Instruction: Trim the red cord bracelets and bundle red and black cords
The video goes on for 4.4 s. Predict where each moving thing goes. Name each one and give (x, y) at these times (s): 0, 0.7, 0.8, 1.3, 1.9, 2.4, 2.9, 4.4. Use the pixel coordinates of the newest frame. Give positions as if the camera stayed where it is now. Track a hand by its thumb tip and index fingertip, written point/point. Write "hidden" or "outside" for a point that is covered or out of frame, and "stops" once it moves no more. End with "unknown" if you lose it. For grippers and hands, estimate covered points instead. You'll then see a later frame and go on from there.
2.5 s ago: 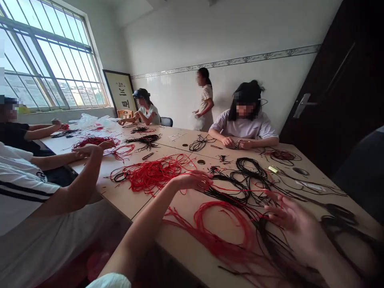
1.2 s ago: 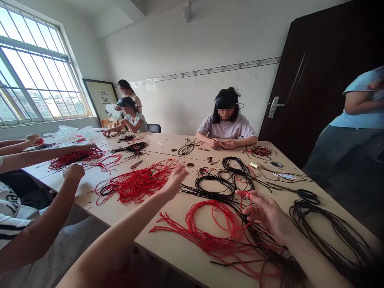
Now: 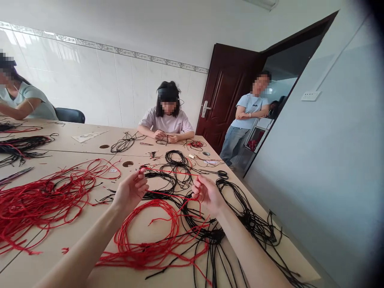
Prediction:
red cord bracelet: (171, 173) (174, 178) (175, 177) (169, 179) (176, 191) (180, 175) (184, 177) (185, 199)
left hand: (142, 172)/(144, 171) (147, 173)/(140, 183) (146, 173)/(138, 184) (146, 173)/(145, 179) (172, 192)/(169, 200) (154, 181)/(150, 186) (167, 194)/(161, 189) (186, 203)/(184, 216)
right hand: (199, 175)/(198, 181) (202, 175)/(200, 181) (201, 177)/(199, 181) (190, 182)/(190, 187) (180, 191)/(178, 193) (210, 170)/(208, 173) (211, 169)/(211, 169) (190, 183)/(186, 187)

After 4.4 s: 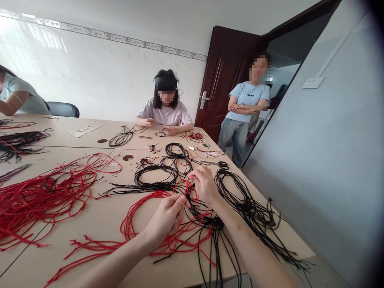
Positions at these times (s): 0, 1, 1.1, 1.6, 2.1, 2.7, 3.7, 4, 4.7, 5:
red cord bracelet: (187, 190) (189, 188) (189, 184) (216, 183) (225, 192) (233, 195) (175, 161) (166, 141) (155, 237) hidden
left hand: (189, 194)/(188, 206) (187, 193)/(183, 208) (184, 195)/(179, 208) (241, 215)/(237, 233) (258, 243)/(245, 249) (267, 258)/(262, 271) (130, 151)/(131, 153) (101, 128)/(108, 138) (90, 265)/(83, 270) (123, 220)/(123, 215)
right hand: (191, 174)/(188, 179) (192, 172)/(194, 179) (194, 168)/(198, 178) unknown

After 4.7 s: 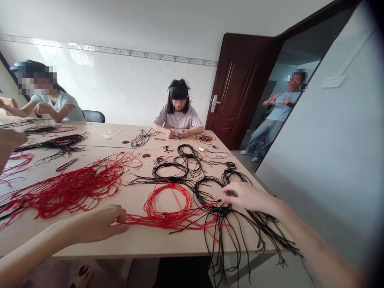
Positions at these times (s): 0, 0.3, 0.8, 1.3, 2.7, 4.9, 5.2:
left hand: (128, 223)/(123, 227) (147, 199)/(146, 197) (159, 182)/(159, 179) (165, 182)/(162, 181) (166, 183)/(166, 185) (169, 185)/(169, 184) (166, 187)/(169, 189)
right hand: (221, 194)/(221, 192) (269, 126)/(285, 112) (268, 138)/(278, 127) (180, 182)/(181, 184) (180, 185)/(178, 186) (89, 197)/(92, 194) (86, 196)/(91, 191)

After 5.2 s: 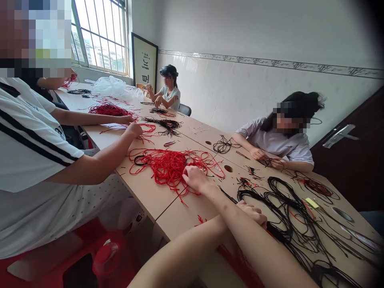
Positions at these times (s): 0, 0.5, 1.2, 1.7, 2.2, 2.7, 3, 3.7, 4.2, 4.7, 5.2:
red cord bracelet: (182, 176) (190, 159) (295, 236) (344, 265) (345, 274) (345, 273) (345, 275) (353, 279) outside (375, 256) (382, 275)
left hand: (260, 224)/(262, 230) (259, 225)/(260, 229) (295, 227)/(285, 227) (349, 264)/(341, 267) (352, 274)/(334, 270) (360, 277)/(332, 272) (356, 279)/(338, 272) (354, 268)/(338, 266) (325, 228)/(307, 226) (325, 228)/(312, 224) (321, 246)/(292, 232)
right hand: (181, 176)/(184, 174) (190, 152)/(191, 155) (328, 248)/(319, 247) (349, 268)/(341, 270) (360, 275)/(354, 282) (365, 278)/(352, 280) (355, 277)/(347, 280) (363, 285)/outside outside outside outside

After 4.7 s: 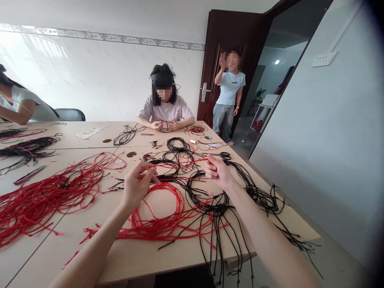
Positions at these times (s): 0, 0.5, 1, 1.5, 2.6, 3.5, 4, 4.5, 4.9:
red cord bracelet: (179, 166) (165, 178) (161, 210) (156, 203) (145, 262) (144, 244) hidden hidden hidden
left hand: (157, 168)/(154, 170) (129, 190)/(126, 192) (85, 285)/outside outside (109, 253)/(110, 253) (80, 236)/(76, 223) (159, 204)/(154, 204) (141, 205)/(141, 206) (148, 248)/(156, 226)
right hand: (208, 154)/(207, 164) (205, 167)/(202, 166) (197, 164)/(197, 164) (170, 154)/(172, 155) (195, 274)/(195, 282) (198, 229)/(194, 230) (165, 248)/(164, 237) (162, 254)/(160, 240) (161, 247)/(158, 229)

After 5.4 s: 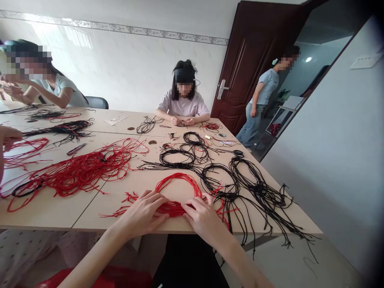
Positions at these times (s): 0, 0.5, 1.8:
coiled bundle of red cord bracelets: (175, 203) (177, 206) (209, 202)
left hand: (168, 210)/(171, 203) (170, 182)/(166, 180) (177, 195)/(174, 183)
right hand: (185, 211)/(180, 207) (184, 181)/(187, 177) (196, 180)/(197, 190)

